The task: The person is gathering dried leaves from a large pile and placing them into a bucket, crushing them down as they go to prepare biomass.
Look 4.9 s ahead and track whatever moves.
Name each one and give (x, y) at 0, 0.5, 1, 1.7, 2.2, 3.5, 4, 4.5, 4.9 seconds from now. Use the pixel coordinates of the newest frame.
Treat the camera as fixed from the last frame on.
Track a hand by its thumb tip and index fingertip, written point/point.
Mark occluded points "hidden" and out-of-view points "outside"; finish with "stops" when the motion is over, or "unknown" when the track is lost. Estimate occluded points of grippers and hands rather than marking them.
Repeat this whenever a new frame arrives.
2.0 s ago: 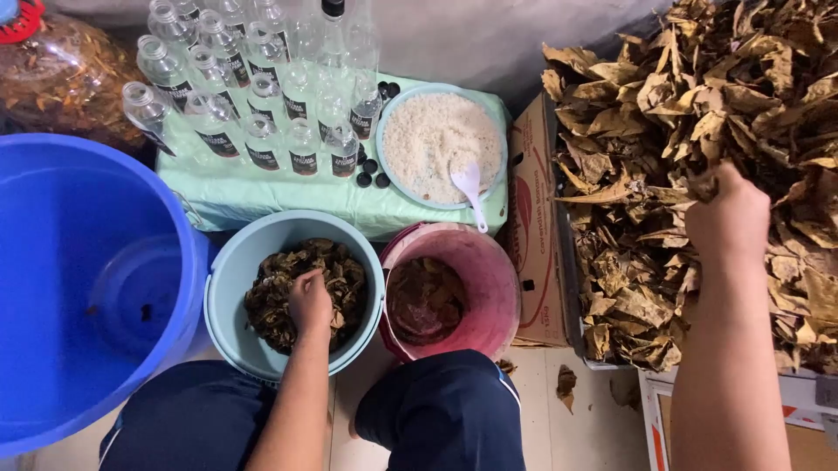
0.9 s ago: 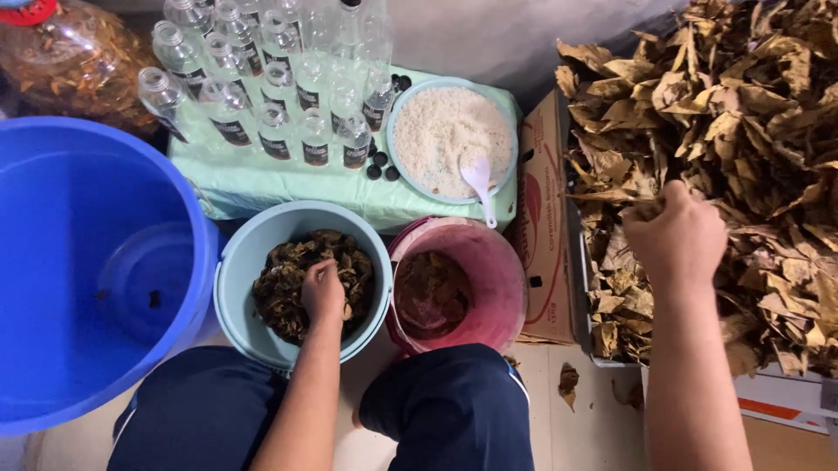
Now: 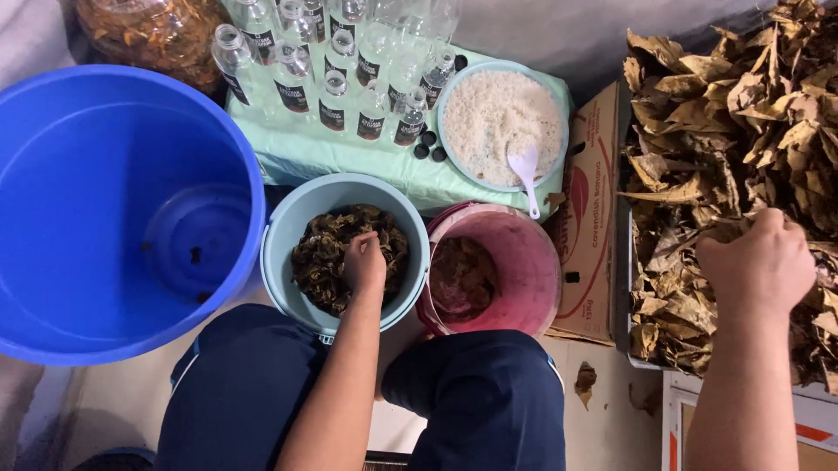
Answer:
handful of dried brown leaves: (728, 230) (739, 224) (637, 228) (373, 233) (371, 242) (375, 231) (363, 240) (365, 251) (366, 248)
left hand: (373, 240)/(378, 237) (372, 241)/(377, 236) (372, 241)/(378, 235) (359, 237)/(363, 238) (368, 220)/(381, 217) (378, 225)/(379, 191) (343, 207)/(335, 200) (357, 231)/(368, 234) (358, 241)/(369, 242)
right hand: (727, 244)/(762, 229) (742, 235)/(757, 238) (614, 239)/(630, 220) (374, 237)/(370, 222) (370, 221)/(367, 228) (378, 219)/(375, 210) (371, 229)/(360, 230) (377, 230)/(365, 237) (369, 229)/(366, 220)

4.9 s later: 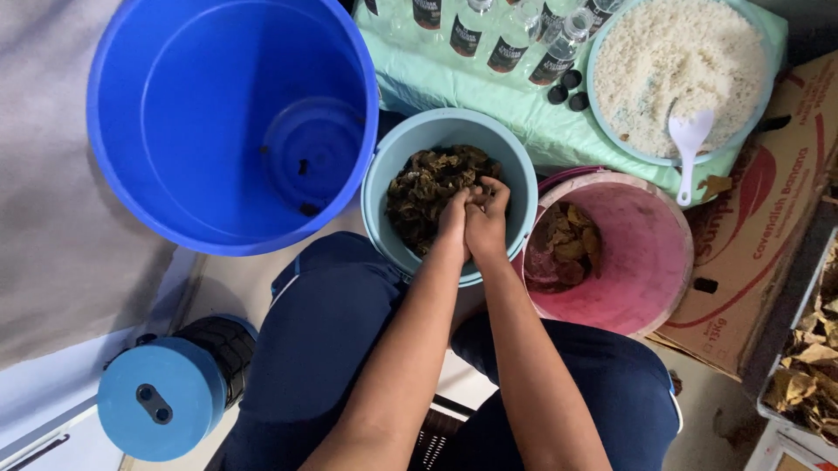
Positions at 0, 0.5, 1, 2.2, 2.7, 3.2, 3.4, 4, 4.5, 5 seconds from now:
handful of dried brown leaves: (477, 199) (486, 212) (482, 215) (476, 243) hidden hidden hidden hidden hidden hidden
left hand: (467, 188)/(478, 190) (489, 189)/(491, 202) (472, 204)/(478, 221) (465, 254)/(458, 225) (482, 305)/(472, 269) (479, 271)/(472, 256) (482, 263)/(472, 246) (465, 253)/(463, 244) (475, 254)/(469, 245) (493, 257)/(486, 246)
right hand: (490, 181)/(488, 170) (493, 187)/(515, 169) (497, 207)/(491, 204) (489, 259)/(492, 236) (538, 330)/(546, 304) (664, 367)/(676, 352) (755, 379)/(784, 372) outside outside outside

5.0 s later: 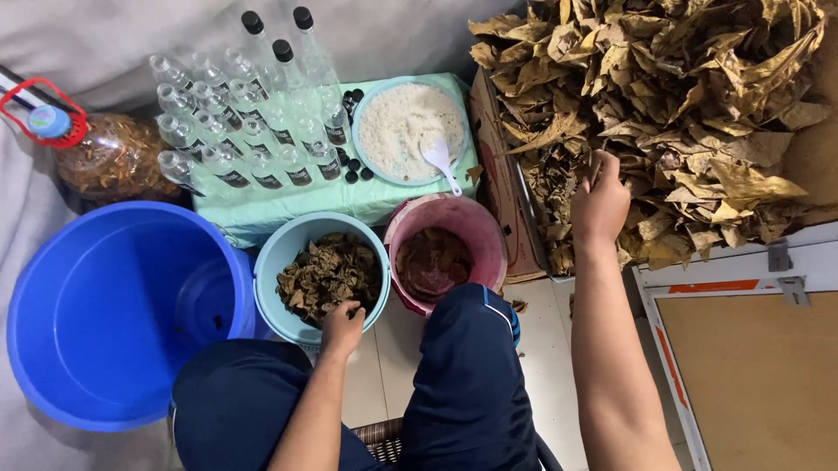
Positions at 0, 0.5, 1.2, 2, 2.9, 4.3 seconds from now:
handful of dried brown leaves: (591, 171) (371, 279) (354, 302) (356, 309) (359, 313) (347, 288)
left hand: (361, 308)/(358, 304) (347, 265)/(376, 261) (344, 291)/(354, 287) (351, 297)/(360, 293) (352, 301)/(355, 292) (347, 266)/(358, 264)
right hand: (587, 182)/(602, 155) (378, 279)/(378, 260) (530, 229)/(539, 219) (626, 196)/(628, 192) (590, 210)/(597, 196) (336, 293)/(333, 290)

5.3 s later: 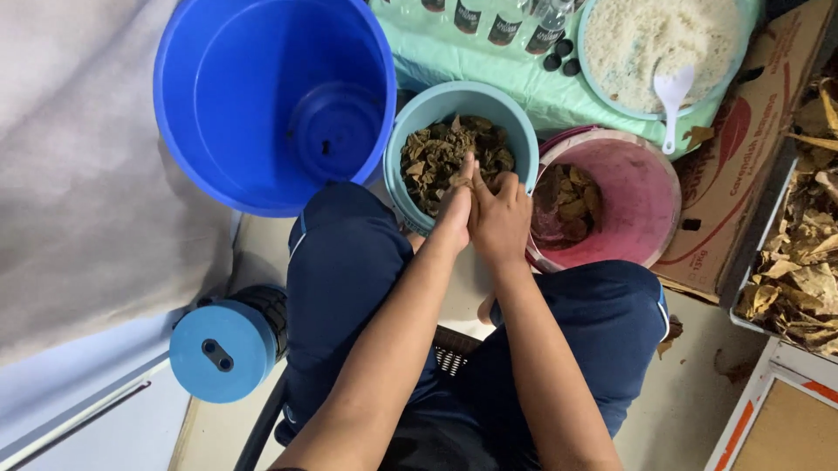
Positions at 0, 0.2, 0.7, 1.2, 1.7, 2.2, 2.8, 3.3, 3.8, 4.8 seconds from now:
handful of dried brown leaves: (477, 194) (472, 198) (460, 193) (469, 188) (485, 190) (477, 196) (478, 185) (474, 191) (492, 183) (462, 184)
left hand: (471, 148)/(478, 167) (504, 171)/(481, 181) (466, 185)/(459, 192) (459, 174)/(464, 178) (468, 175)/(476, 184) (461, 171)/(472, 184) (461, 177)/(473, 188) (461, 179)/(475, 191) (469, 175)/(482, 189) (436, 170)/(452, 192)
right hand: (466, 191)/(469, 165) (477, 203)/(481, 175) (462, 195)/(473, 154) (479, 186)/(475, 184) (493, 179)/(482, 171) (482, 188)/(478, 172) (474, 192)/(490, 156) (474, 180)/(466, 164) (502, 157)/(492, 134) (469, 177)/(487, 146)

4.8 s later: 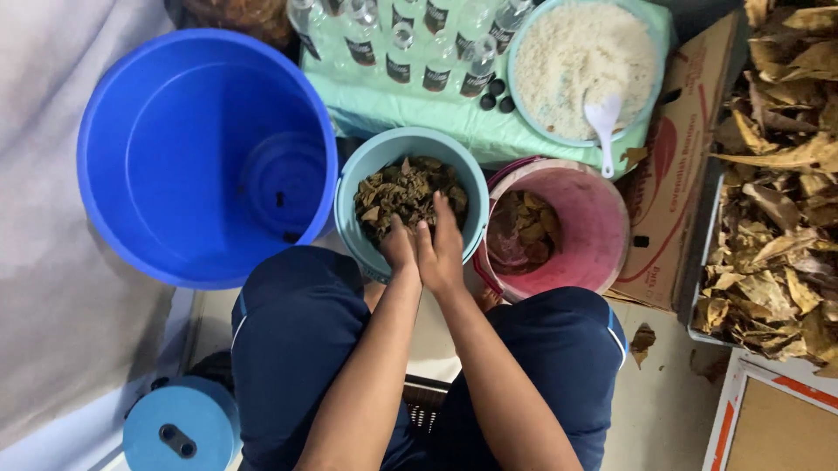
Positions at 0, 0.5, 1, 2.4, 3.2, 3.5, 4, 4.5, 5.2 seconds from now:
handful of dried brown leaves: hidden hidden hidden outside (428, 227) (413, 220) (411, 232) (420, 228) (417, 227)
left hand: (394, 213)/(413, 233) (420, 215)/(417, 215) (422, 233)/(421, 226) (421, 231)/(427, 221) (414, 185)/(435, 180) (401, 199)/(408, 197) (379, 192)/(401, 222) (403, 213)/(391, 198) (414, 212)/(406, 205)
right hand: (422, 224)/(436, 191) (429, 233)/(425, 219) (533, 221)/(543, 205) outside (433, 219)/(423, 208) (409, 232)/(395, 225) (407, 242)/(403, 244) (436, 204)/(443, 195) (423, 207)/(422, 191)

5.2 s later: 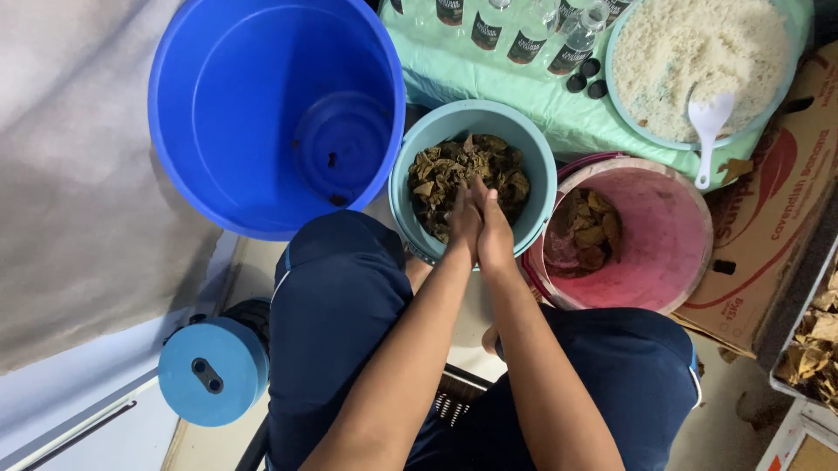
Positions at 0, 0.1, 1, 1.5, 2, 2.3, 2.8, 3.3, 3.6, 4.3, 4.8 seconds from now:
handful of dried brown leaves: (477, 209) (484, 205) (465, 192) (482, 194) (467, 197) (483, 208) (457, 216) hidden hidden hidden hidden
left hand: (475, 192)/(465, 184) (477, 184)/(478, 185) (448, 152)/(459, 152) (458, 151)/(467, 146) (453, 156)/(472, 144) (484, 190)/(497, 192) (454, 209)/(453, 215) (459, 208)/(460, 202) (469, 215)/(473, 209) (525, 237)/(533, 235) (623, 255)/(631, 254)
right hand: (491, 189)/(490, 171) (493, 189)/(489, 169) (475, 194)/(469, 166) (482, 186)/(478, 158) (470, 190)/(465, 170) (479, 207)/(474, 217) (460, 221)/(467, 203) (498, 225)/(502, 178) (517, 225)/(544, 181) outside outside

